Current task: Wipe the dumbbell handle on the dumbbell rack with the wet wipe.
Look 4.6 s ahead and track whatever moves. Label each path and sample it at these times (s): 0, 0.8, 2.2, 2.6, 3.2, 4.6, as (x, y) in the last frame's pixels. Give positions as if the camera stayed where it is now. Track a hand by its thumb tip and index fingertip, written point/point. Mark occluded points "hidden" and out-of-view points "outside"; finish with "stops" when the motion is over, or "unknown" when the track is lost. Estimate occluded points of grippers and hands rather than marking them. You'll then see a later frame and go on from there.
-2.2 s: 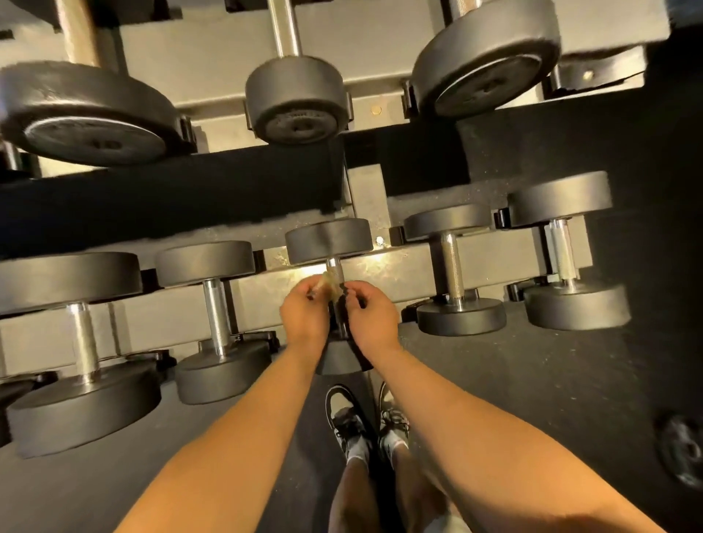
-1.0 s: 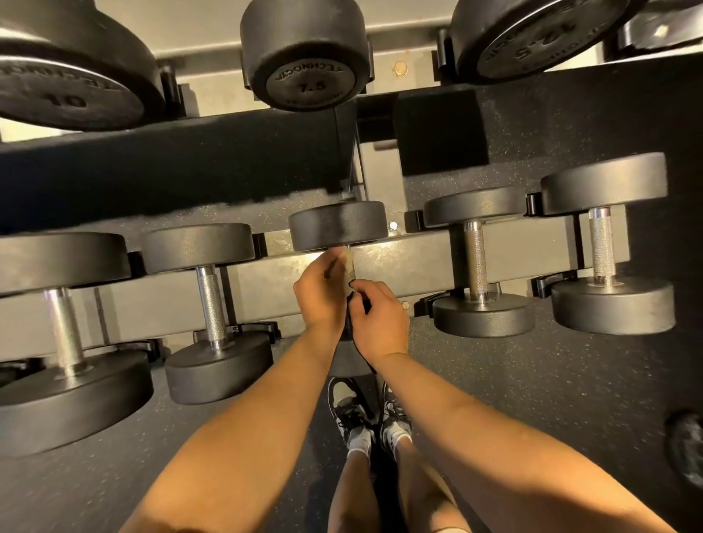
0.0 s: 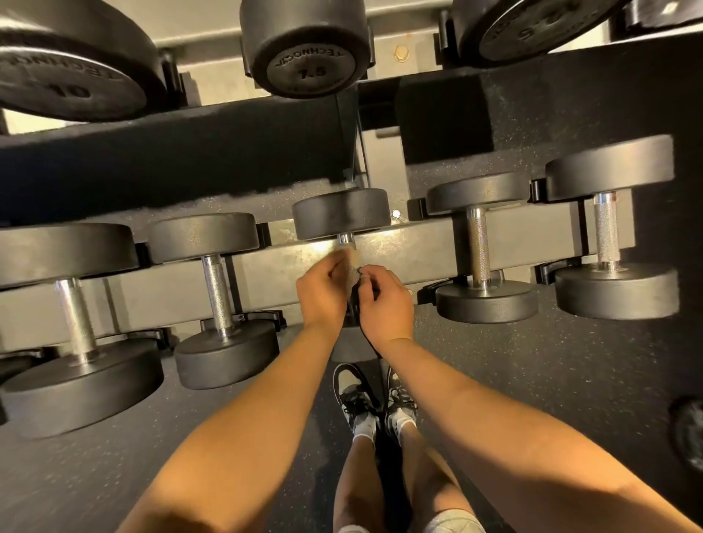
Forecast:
crumpled wet wipe: (350, 257) (368, 299) (347, 263) (354, 254) (359, 273) (360, 301)
left hand: (343, 263)/(350, 253) (354, 300)/(366, 292) (343, 276)/(338, 255) (349, 278)/(338, 248) (349, 281)/(345, 261) (331, 307)/(336, 293)
right hand: (369, 280)/(361, 271) (372, 297)/(369, 291) (357, 266)/(350, 253) (360, 257)/(352, 243) (363, 276)/(354, 271) (367, 304)/(360, 300)

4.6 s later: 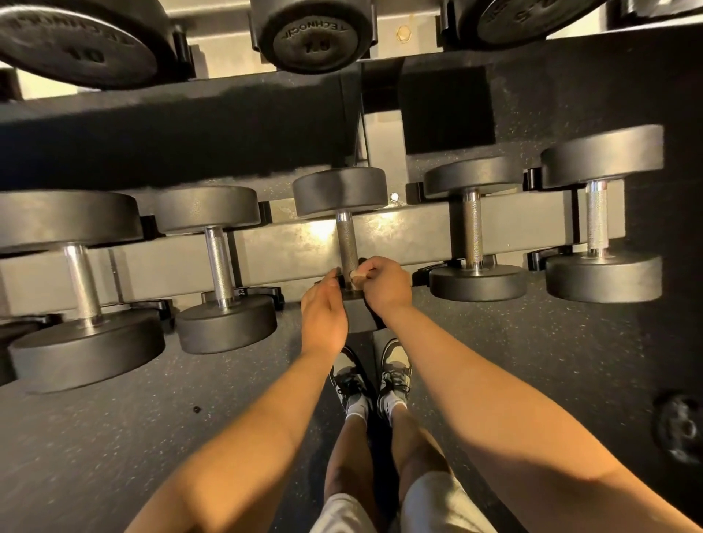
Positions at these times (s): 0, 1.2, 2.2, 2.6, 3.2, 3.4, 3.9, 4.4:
crumpled wet wipe: (357, 277) (356, 282) outside outside outside outside outside outside
left hand: (328, 282)/(334, 270) (347, 276)/(346, 273) outside outside outside outside outside outside
right hand: (363, 281)/(357, 276) (375, 280)/(362, 273) outside outside outside outside outside outside

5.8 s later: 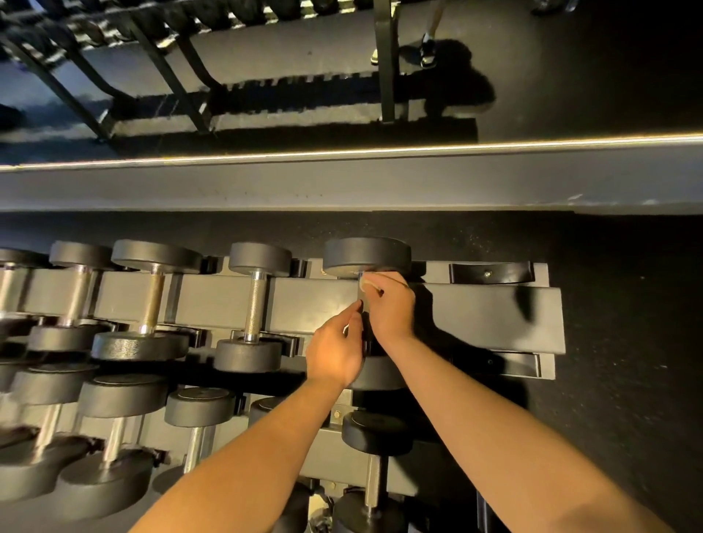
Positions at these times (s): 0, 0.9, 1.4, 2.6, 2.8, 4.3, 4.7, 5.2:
crumpled wet wipe: (365, 284) (369, 294) (372, 342) (361, 291) (365, 302) (380, 336) (375, 412) (369, 521)
left hand: (352, 312)/(357, 298) (349, 314)/(358, 301) (339, 320)/(358, 314) (358, 303)/(362, 291) (358, 311)/(365, 304) (361, 337)/(374, 326) (366, 418)/(379, 410) (360, 527)/(367, 508)
right hand: (371, 280)/(364, 280) (372, 291)/(369, 291) (368, 343)/(370, 337) (381, 318)/(379, 306) (379, 318)/(376, 306) (378, 336)/(372, 327) (384, 425)/(371, 418) outside/(368, 522)

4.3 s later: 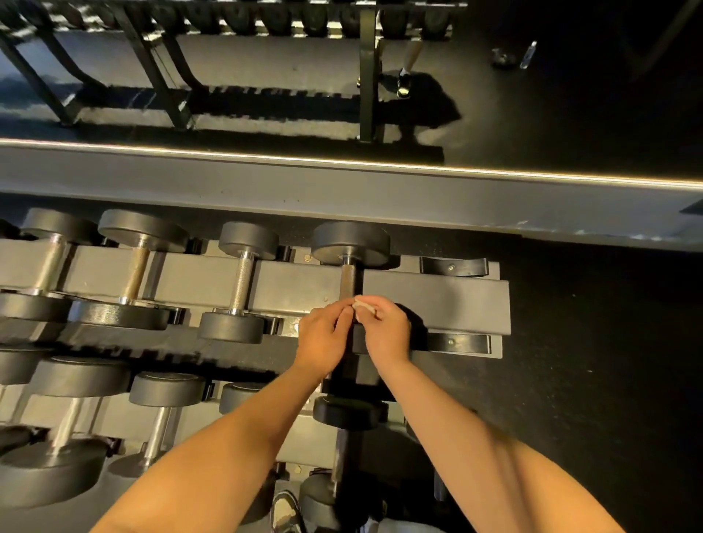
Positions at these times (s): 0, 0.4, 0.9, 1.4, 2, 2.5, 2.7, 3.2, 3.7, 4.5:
crumpled wet wipe: (361, 307) (356, 367) (342, 477) (336, 438) (342, 432) (338, 440) (337, 465) (339, 475) (346, 443) (349, 443)
left hand: (345, 306)/(356, 299) (348, 371)/(359, 368) (333, 482)/(339, 467) (334, 443)/(336, 431) (339, 435)/(342, 427) (333, 440)/(336, 440) (329, 465)/(334, 463) (333, 484)/(341, 467) (328, 456)/(336, 442) (328, 456)/(335, 441)
right hand: (360, 306)/(355, 298) (363, 378)/(353, 370) (347, 488)/(340, 477) (343, 474)/(341, 462) (345, 470)/(346, 458) (350, 470)/(350, 459) (350, 470)/(347, 458) (345, 482)/(345, 475) (347, 445)/(343, 435) (348, 445)/(347, 434)

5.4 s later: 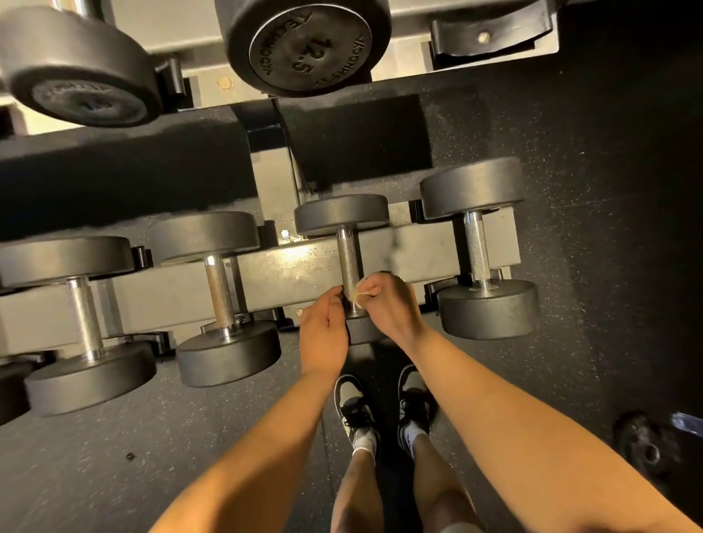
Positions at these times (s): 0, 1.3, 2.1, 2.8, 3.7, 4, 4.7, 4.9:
crumpled wet wipe: (361, 295) (340, 285) (348, 289) (365, 291) (472, 225) (477, 247) (482, 245) (479, 227)
left hand: (331, 298)/(339, 286) (342, 289)/(349, 281) (352, 294)/(358, 279) (349, 288)/(353, 273) (468, 228)/(466, 219) (474, 248)/(474, 237) (476, 246)/(478, 237) (477, 232)/(479, 222)
right hand: (362, 293)/(360, 287) (366, 278)/(358, 265) (361, 285)/(358, 267) (364, 291)/(357, 288) (496, 258)/(486, 247) (496, 257)/(487, 246) (503, 259)/(492, 245) (504, 259)/(494, 245)

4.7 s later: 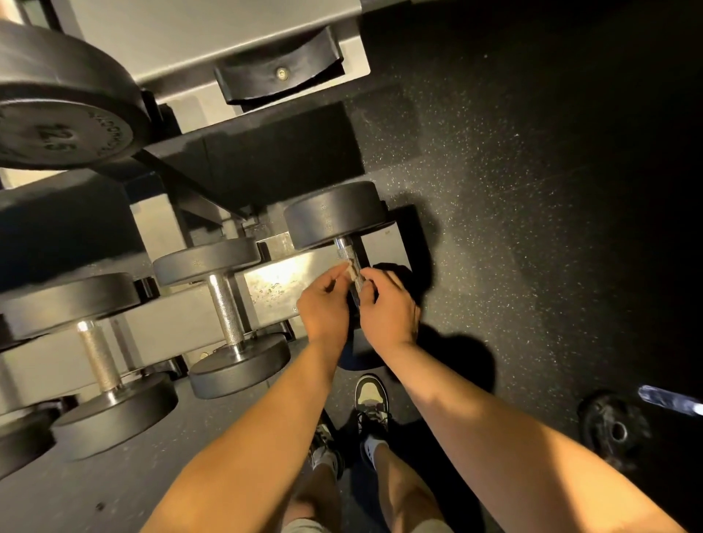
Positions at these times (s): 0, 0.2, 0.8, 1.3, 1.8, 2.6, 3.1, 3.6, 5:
crumpled wet wipe: (350, 271) (345, 253) (350, 287) (353, 256) (352, 247) (366, 296) (346, 265) (357, 286) outside
left hand: (343, 273)/(347, 263) (343, 259)/(345, 248) (351, 294)/(354, 283) (341, 282)/(340, 266) (338, 281)/(339, 266) (338, 301)/(342, 285) (327, 256)/(329, 247) (349, 290)/(352, 284) outside
right hand: (369, 284)/(361, 270) (371, 284)/(363, 269) (361, 287)/(361, 274) (355, 254)/(350, 251) (350, 251)/(349, 250) (377, 301)/(368, 300) (367, 278)/(357, 269) (364, 290)/(358, 278) outside

